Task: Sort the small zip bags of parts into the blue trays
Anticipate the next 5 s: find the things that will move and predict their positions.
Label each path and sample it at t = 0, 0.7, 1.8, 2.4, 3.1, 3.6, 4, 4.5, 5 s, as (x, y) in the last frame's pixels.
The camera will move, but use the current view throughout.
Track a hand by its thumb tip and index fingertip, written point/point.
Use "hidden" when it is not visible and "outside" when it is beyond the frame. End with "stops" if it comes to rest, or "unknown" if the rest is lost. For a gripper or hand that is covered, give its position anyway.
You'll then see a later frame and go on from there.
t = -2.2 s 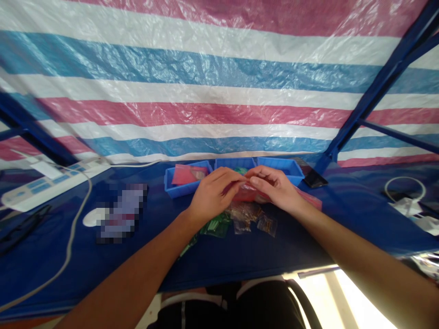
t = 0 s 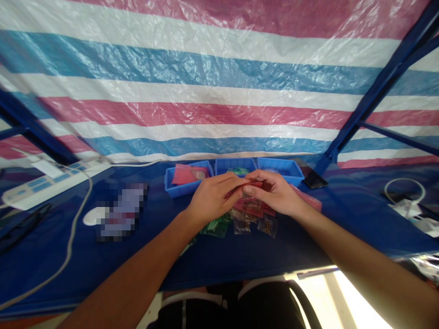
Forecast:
pink zip bag of small parts: (250, 183) (247, 189) (246, 178) (242, 176) (250, 186) (243, 169) (244, 175) (245, 179) (250, 183)
left hand: (244, 191)/(250, 184) (244, 193)/(250, 186) (242, 183)/(246, 177) (242, 182)/(242, 167) (239, 190)/(251, 171) (239, 181)/(238, 169) (242, 185)/(241, 173) (241, 188)/(245, 169) (246, 196)/(256, 172)
right hand: (245, 190)/(243, 185) (244, 190)/(244, 191) (257, 168)/(248, 173) (249, 177)/(249, 175) (254, 171)/(249, 165) (262, 167)/(256, 180) (252, 175)/(252, 181) (251, 178)/(250, 187) (251, 185)/(247, 191)

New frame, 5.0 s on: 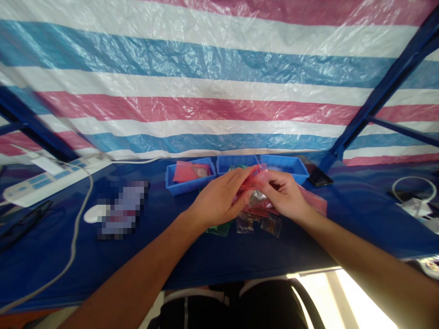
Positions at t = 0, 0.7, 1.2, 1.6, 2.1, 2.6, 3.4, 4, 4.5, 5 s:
pink zip bag of small parts: (254, 180) (255, 183) (254, 179) (252, 172) (252, 183) (259, 180) (251, 175) (255, 183) (256, 188) (245, 176)
left hand: (250, 194)/(260, 169) (258, 203)/(262, 179) (242, 183)/(248, 177) (245, 184)/(245, 167) (253, 196)/(259, 163) (244, 185)/(253, 178) (246, 190)/(240, 193) (251, 199)/(238, 205) (254, 207)/(242, 206) (250, 195)/(237, 204)
right hand: (256, 183)/(251, 189) (256, 170)/(252, 157) (267, 165)/(251, 165) (256, 173)/(255, 177) (258, 170)/(264, 183) (262, 161)/(256, 173) (260, 171)/(262, 189) (257, 178)/(254, 191) (254, 185)/(250, 194) (252, 178)/(251, 189)

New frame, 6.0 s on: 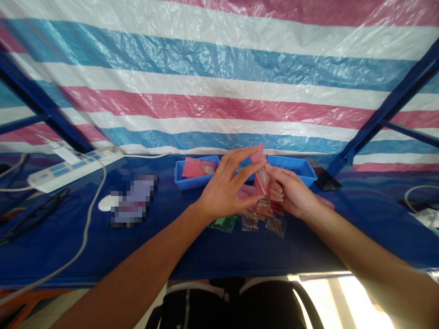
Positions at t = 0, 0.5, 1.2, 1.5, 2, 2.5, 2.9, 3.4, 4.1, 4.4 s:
pink zip bag of small parts: (261, 172) (259, 174) (261, 180) (261, 191) (254, 172) (260, 182) (260, 168) (262, 170) (261, 170) (250, 170)
left hand: (260, 194)/(267, 164) (252, 185)/(262, 173) (257, 193)/(257, 188) (256, 201)/(256, 198) (255, 186)/(257, 184) (257, 190)/(265, 177) (250, 175)/(252, 171) (254, 179)/(254, 167) (250, 179)/(259, 169) (245, 172)/(242, 148)
right hand: (267, 166)/(271, 179) (268, 164)/(277, 184) (277, 159)/(271, 181) (280, 164)/(271, 184) (261, 173)/(261, 166) (263, 170)/(263, 168) (278, 163)/(265, 169) (261, 173)/(258, 177) (271, 161)/(261, 156) (269, 165)/(266, 159)

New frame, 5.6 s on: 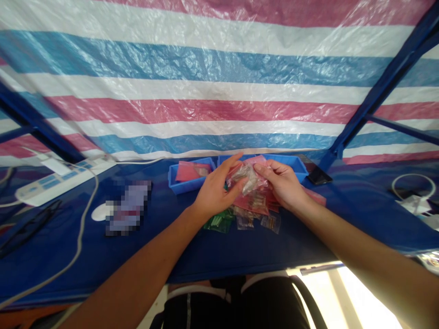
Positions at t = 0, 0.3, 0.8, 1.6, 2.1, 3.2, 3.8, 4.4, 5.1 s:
pink zip bag of small parts: (248, 174) (255, 176) (245, 168) (288, 140) (239, 149) (193, 168) stops
pink zip bag of small parts: (250, 201) (250, 201) (250, 201) (250, 201) (250, 201) (246, 202) (249, 185) (251, 186) (253, 171)
left hand: (248, 184)/(245, 155) (245, 186)/(255, 173) (242, 176)/(238, 158) (241, 179)/(243, 164) (248, 194)/(242, 196) (235, 177)/(223, 192) (244, 185)/(247, 176) (244, 183)/(247, 177) (251, 193)/(257, 176)
right hand: (257, 167)/(259, 172) (257, 166)/(257, 162) (253, 174)/(254, 168) (290, 139)/(295, 124) (242, 147)/(241, 133) (245, 223)/(233, 199) (253, 184)/(243, 181) (253, 180)/(248, 178) (254, 171)/(254, 156)

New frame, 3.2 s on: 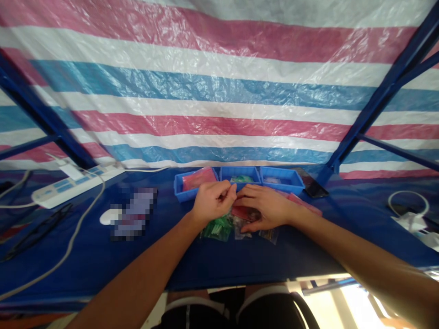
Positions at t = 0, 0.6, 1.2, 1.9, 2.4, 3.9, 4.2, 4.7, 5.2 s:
pink zip bag of small parts: (246, 211) (249, 195) (251, 196) (254, 182) (248, 183) (245, 184) (248, 184) (245, 184) (251, 172)
left hand: (236, 188)/(225, 200) (245, 195)/(248, 187) (244, 193)/(247, 188) (251, 203)/(256, 187) (242, 191)/(246, 187) (247, 195)/(248, 172) (249, 202)/(256, 183) (241, 188)/(243, 183) (248, 196)/(249, 174)
right hand: (244, 231)/(234, 207) (252, 194)/(244, 192) (253, 190)/(248, 188) (254, 183)/(254, 168) (256, 181)/(247, 175) (250, 186)/(251, 172) (255, 183)/(251, 170) (255, 186)/(246, 182) (259, 175)/(264, 190)

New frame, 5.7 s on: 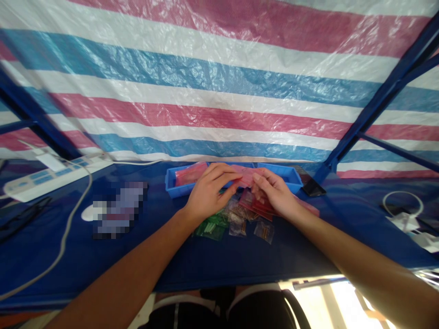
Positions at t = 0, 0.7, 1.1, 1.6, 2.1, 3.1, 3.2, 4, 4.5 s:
pink zip bag of small parts: (243, 176) (240, 183) (241, 192) stops
left hand: (238, 186)/(244, 178) (239, 190)/(243, 172) (241, 198)/(247, 180) (242, 201)/(246, 188) (242, 201)/(246, 188) (243, 202)/(247, 190) (244, 202)/(247, 190) (244, 202)/(247, 191) (243, 199)/(250, 183)
right hand: (254, 175)/(251, 180) (246, 188)/(251, 196) (242, 200)/(243, 201) (242, 202)/(245, 206) (243, 202)/(244, 205) (244, 203)/(245, 208) (244, 204)/(245, 208) (243, 205)/(246, 209) (244, 198)/(247, 205)

